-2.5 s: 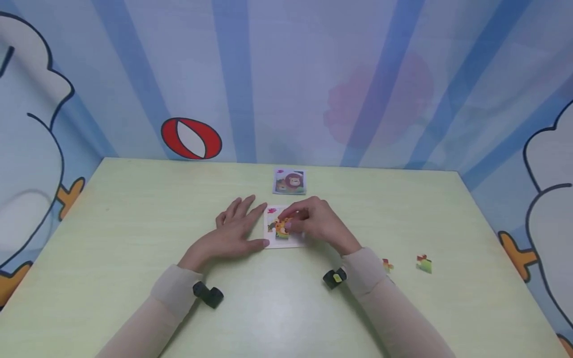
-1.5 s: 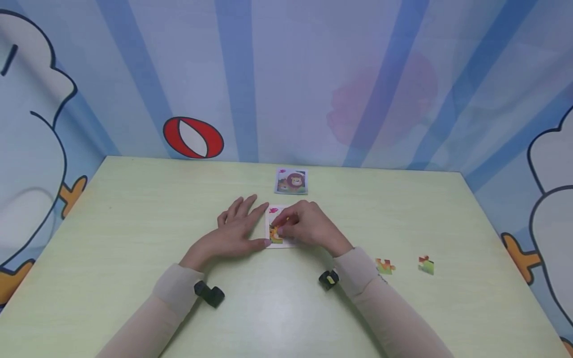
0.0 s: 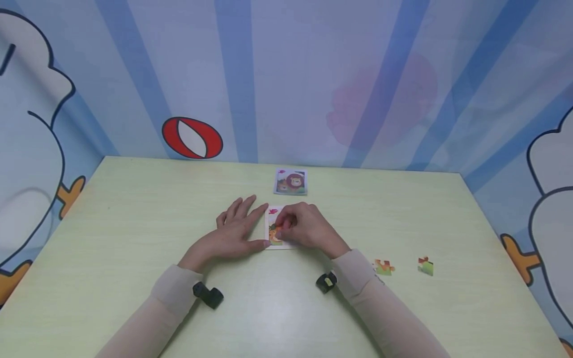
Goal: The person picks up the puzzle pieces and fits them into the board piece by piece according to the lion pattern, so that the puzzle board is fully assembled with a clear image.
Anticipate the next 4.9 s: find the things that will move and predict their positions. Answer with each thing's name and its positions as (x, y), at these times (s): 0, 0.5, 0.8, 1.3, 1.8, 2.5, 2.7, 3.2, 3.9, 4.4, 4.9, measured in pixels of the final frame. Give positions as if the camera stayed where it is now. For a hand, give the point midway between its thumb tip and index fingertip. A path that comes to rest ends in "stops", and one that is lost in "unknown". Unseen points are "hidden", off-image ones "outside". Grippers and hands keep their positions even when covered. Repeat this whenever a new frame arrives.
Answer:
right hand: (278, 228) (277, 228) (277, 228) (277, 227) (287, 220) (315, 223) (323, 225) (346, 231) (368, 246) (370, 259) (370, 257)

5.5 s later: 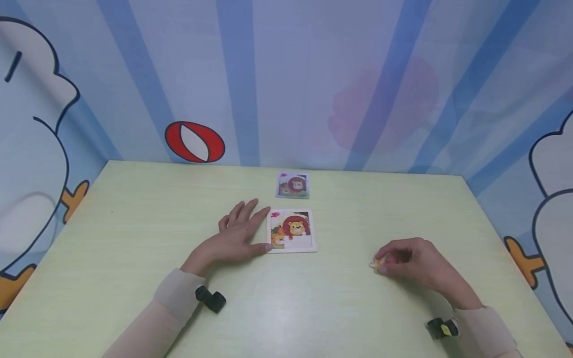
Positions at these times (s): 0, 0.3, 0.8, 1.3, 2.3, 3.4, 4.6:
orange and green edge puzzle piece: (381, 264) (376, 261) (363, 252) (346, 249) (319, 243) (295, 240) (291, 242)
right hand: (369, 256) (367, 251) (358, 241) (345, 240) (321, 235) (298, 233) (296, 234)

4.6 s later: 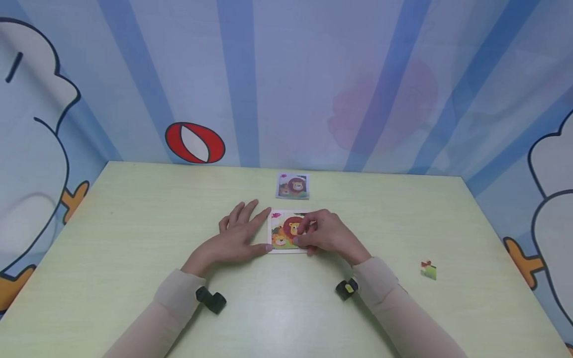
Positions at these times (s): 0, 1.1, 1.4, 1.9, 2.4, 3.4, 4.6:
green and red corner puzzle piece: (429, 270) (429, 270) (429, 270) (429, 270) (429, 269) (430, 268) (413, 256)
right hand: (296, 235) (300, 233) (313, 231) (342, 232) (375, 238) (416, 252) (401, 242)

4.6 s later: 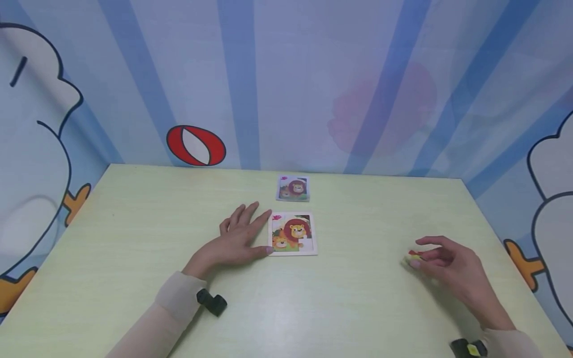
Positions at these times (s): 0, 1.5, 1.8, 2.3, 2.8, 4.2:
green and red corner puzzle piece: (414, 258) (361, 253) (348, 247) (333, 241) (320, 240) (306, 244)
right hand: (401, 244) (351, 244) (341, 238) (329, 233) (317, 230) (303, 235)

